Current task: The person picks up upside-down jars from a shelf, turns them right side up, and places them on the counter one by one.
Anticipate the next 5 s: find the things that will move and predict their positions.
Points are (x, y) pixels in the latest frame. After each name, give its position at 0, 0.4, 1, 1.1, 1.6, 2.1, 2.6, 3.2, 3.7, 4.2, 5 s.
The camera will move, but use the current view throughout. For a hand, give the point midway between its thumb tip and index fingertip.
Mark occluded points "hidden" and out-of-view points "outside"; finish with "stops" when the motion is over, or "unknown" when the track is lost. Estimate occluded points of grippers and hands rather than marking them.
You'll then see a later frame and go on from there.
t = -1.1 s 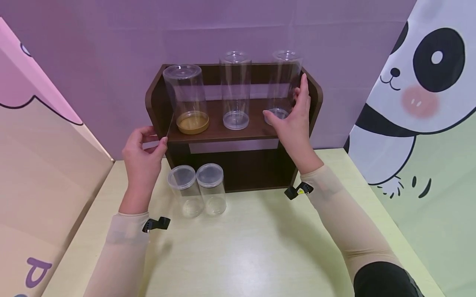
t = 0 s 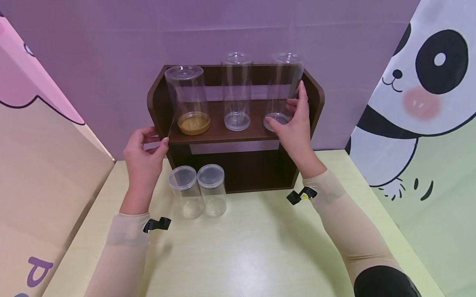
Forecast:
tall clear plastic jar with clear lid: (282, 92) (281, 104) (264, 142) (261, 149) (252, 168) (244, 176) (237, 184) (237, 183) (233, 180) (235, 177) (238, 178)
left hand: (158, 135) (158, 135) (158, 135) (158, 135) (156, 135) (200, 146) (234, 163) (236, 162) (224, 159) (205, 168) (202, 179)
right hand: (276, 102) (274, 116) (259, 152) (256, 158) (248, 176) (240, 185) (234, 193) (232, 196) (235, 196) (252, 184) (262, 175)

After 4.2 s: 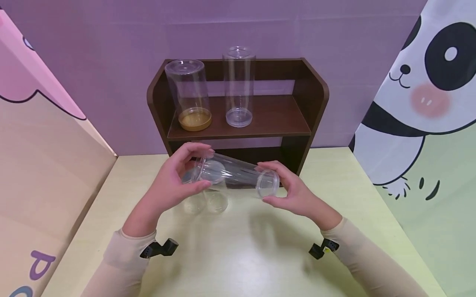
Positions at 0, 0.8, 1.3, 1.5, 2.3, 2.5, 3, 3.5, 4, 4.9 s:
tall clear plastic jar with clear lid: (237, 175) (239, 175) (242, 172) (244, 170) (251, 177) (252, 180) (251, 188) (250, 189) (250, 188) (243, 181)
left hand: (205, 166) (203, 176) (207, 178) (211, 180) (230, 195) (236, 199) (241, 203) (240, 203) (230, 201) (205, 202)
right hand: (253, 182) (263, 173) (268, 162) (269, 156) (261, 154) (254, 160) (245, 168) (243, 168) (241, 170) (234, 164)

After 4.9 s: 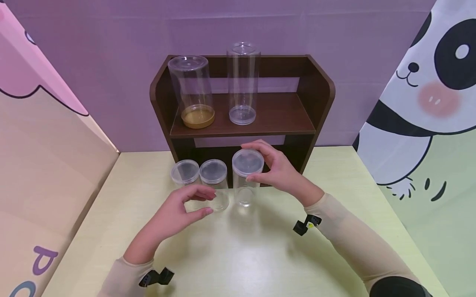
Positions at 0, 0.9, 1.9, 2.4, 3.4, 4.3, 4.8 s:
left hand: (208, 200) (162, 127) stops
right hand: (237, 163) (233, 161) (231, 164) (230, 168) (237, 163) (251, 113) (242, 99)

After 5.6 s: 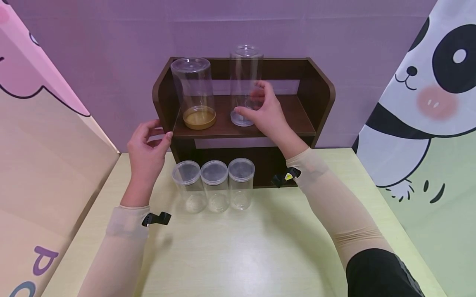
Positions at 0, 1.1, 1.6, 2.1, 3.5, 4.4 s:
tall clear plastic jar with clear lid: (245, 86) (252, 112) (254, 134) (250, 160) (240, 187) (236, 193)
left hand: (163, 128) (163, 128) (164, 128) (164, 128) (215, 153) (235, 173)
right hand: (238, 98) (245, 126) (246, 145) (244, 170) (235, 197) (231, 201)

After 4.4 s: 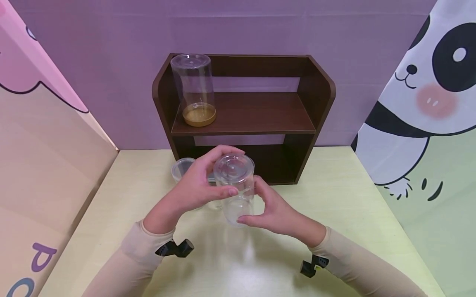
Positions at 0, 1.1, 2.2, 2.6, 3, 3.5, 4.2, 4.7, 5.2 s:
tall clear plastic jar with clear lid: (237, 191) (231, 185) (243, 172) (248, 170) (246, 179) (247, 185) (251, 185) (258, 182) (267, 180)
left hand: (236, 171) (205, 169) (209, 182) (217, 187) (231, 197) (241, 197) (241, 199) (233, 192) (178, 142)
right hand: (231, 198) (250, 189) (270, 160) (267, 150) (250, 153) (242, 161) (249, 161) (255, 160) (262, 157)

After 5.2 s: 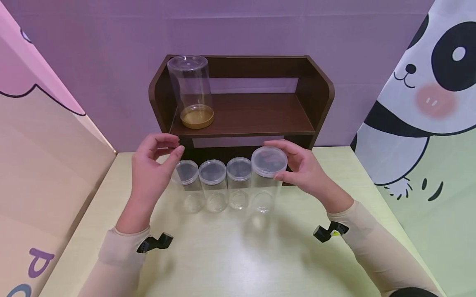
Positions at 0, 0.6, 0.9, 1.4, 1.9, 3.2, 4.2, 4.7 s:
tall clear plastic jar with clear lid: (266, 181) (268, 176) (267, 171) (267, 169) (265, 176) (264, 182) stops
left hand: (176, 144) (162, 123) stops
right hand: (260, 159) (263, 154) (262, 150) (262, 147) (263, 156) (260, 166) (309, 133) (309, 120)

